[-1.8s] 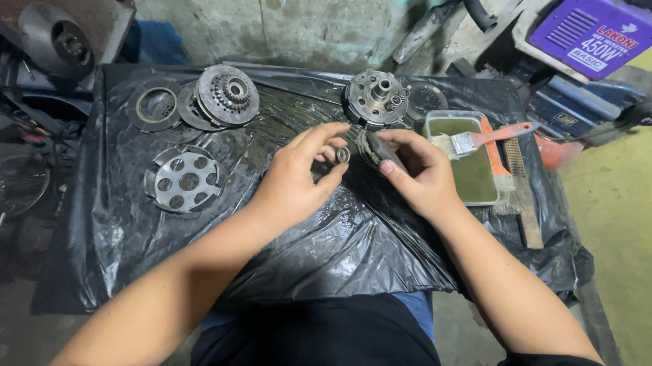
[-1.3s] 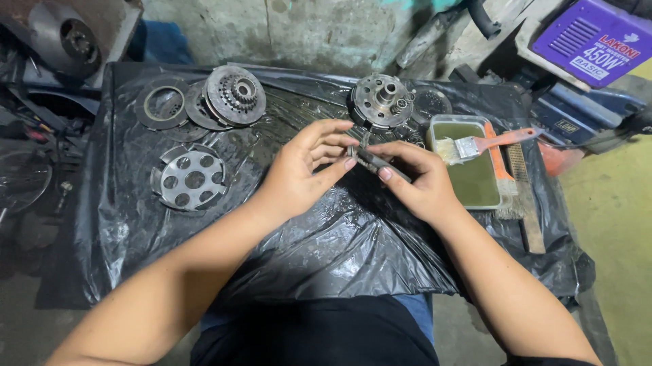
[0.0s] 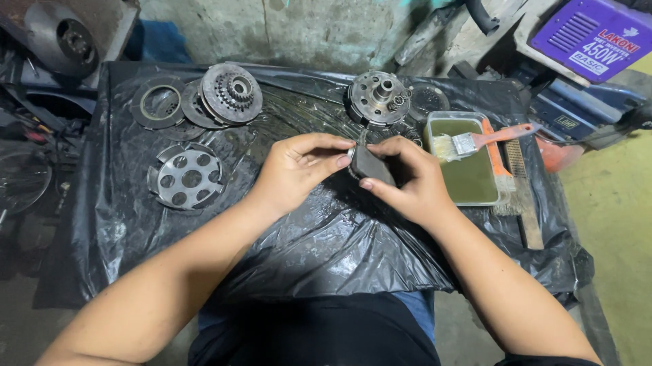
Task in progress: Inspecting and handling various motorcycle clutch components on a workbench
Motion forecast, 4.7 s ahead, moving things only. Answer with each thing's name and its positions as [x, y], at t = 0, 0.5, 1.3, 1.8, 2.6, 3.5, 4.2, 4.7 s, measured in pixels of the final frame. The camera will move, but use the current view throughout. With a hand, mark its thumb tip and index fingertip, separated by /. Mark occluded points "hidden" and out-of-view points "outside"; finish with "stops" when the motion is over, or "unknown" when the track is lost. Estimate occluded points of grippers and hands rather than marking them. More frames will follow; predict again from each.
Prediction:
small round metal bushing: [350, 154] [356, 163] [342, 151] [346, 156] [350, 158] [348, 156] [337, 154] [341, 151]
left hand: [349, 159]/[350, 140] [358, 169]/[357, 157] [337, 147]/[338, 134] [344, 156]/[348, 146] [351, 162]/[351, 154] [348, 163]/[349, 146] [334, 148]/[340, 149] [340, 153]/[343, 139]
right hand: [362, 180]/[372, 153] [383, 160]/[360, 172] [387, 161]/[370, 149] [366, 181]/[361, 150] [379, 157]/[364, 149] [387, 152]/[363, 151] [360, 179]/[363, 151] [362, 175]/[367, 147]

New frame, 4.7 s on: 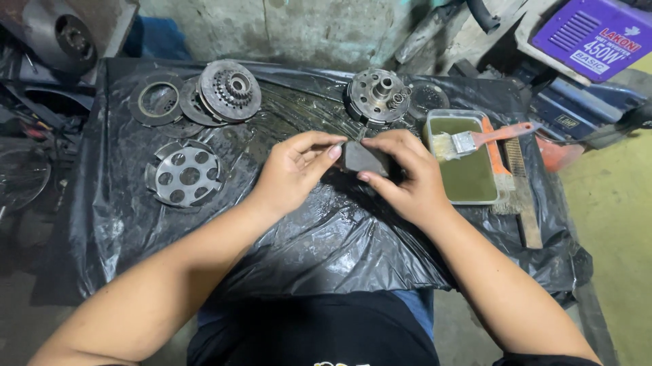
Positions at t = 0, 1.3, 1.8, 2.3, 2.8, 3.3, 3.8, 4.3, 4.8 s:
left hand: [339, 150]/[342, 136] [345, 161]/[347, 140] [345, 159]/[342, 129] [343, 156]/[340, 126] [338, 151]/[335, 122] [334, 142]/[339, 129] [336, 147]/[343, 136] stops
right hand: [361, 173]/[366, 145] [394, 147]/[368, 146] [390, 149]/[369, 140] [364, 169]/[373, 138] [355, 178]/[366, 145] [353, 178]/[362, 149] [360, 171]/[369, 138] [359, 174]/[366, 142] [357, 186]/[363, 154]

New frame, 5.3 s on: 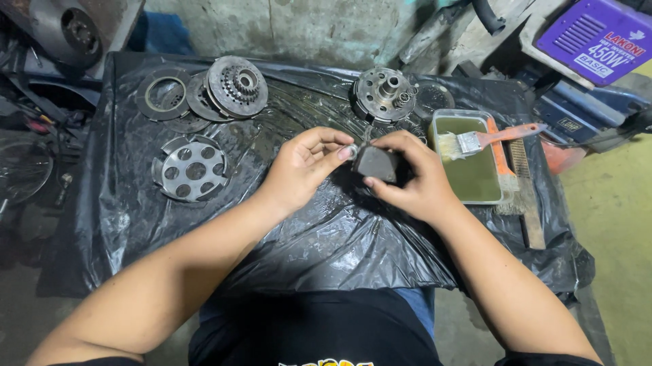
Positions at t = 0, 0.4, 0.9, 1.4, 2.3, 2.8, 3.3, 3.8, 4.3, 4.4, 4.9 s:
left hand: [348, 149]/[350, 135] [349, 150]/[352, 133] [350, 151]/[351, 136] [353, 155]/[355, 141] [353, 158]/[354, 140] [354, 161]/[355, 142] [354, 163]/[356, 143] [351, 156]/[352, 141] stops

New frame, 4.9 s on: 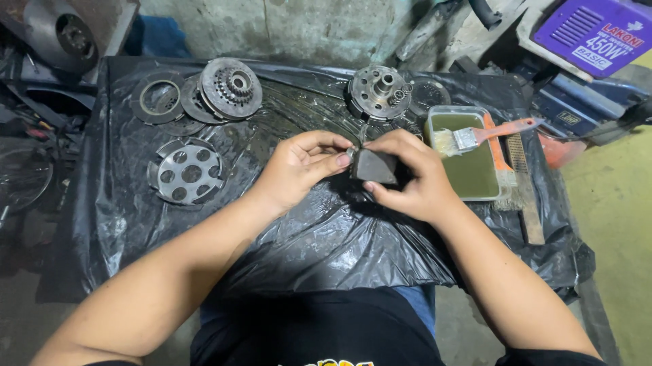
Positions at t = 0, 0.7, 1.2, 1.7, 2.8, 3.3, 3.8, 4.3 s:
dark wire brush: [375, 167] [390, 169] [515, 112] [411, 122] [372, 148] [373, 152] [373, 155] [374, 145]
left hand: [347, 157]/[348, 141] [348, 156]/[352, 142] [345, 162]/[348, 148] [336, 148]/[344, 141] [340, 150]/[346, 137] [344, 152]/[344, 137] [346, 155]/[348, 138] [347, 157]/[349, 139]
right hand: [363, 182]/[367, 149] [380, 189]/[381, 148] [542, 143]/[484, 82] [430, 93]/[386, 92] [359, 163]/[362, 133] [360, 167]/[361, 135] [360, 167]/[359, 138] [361, 156]/[363, 128]

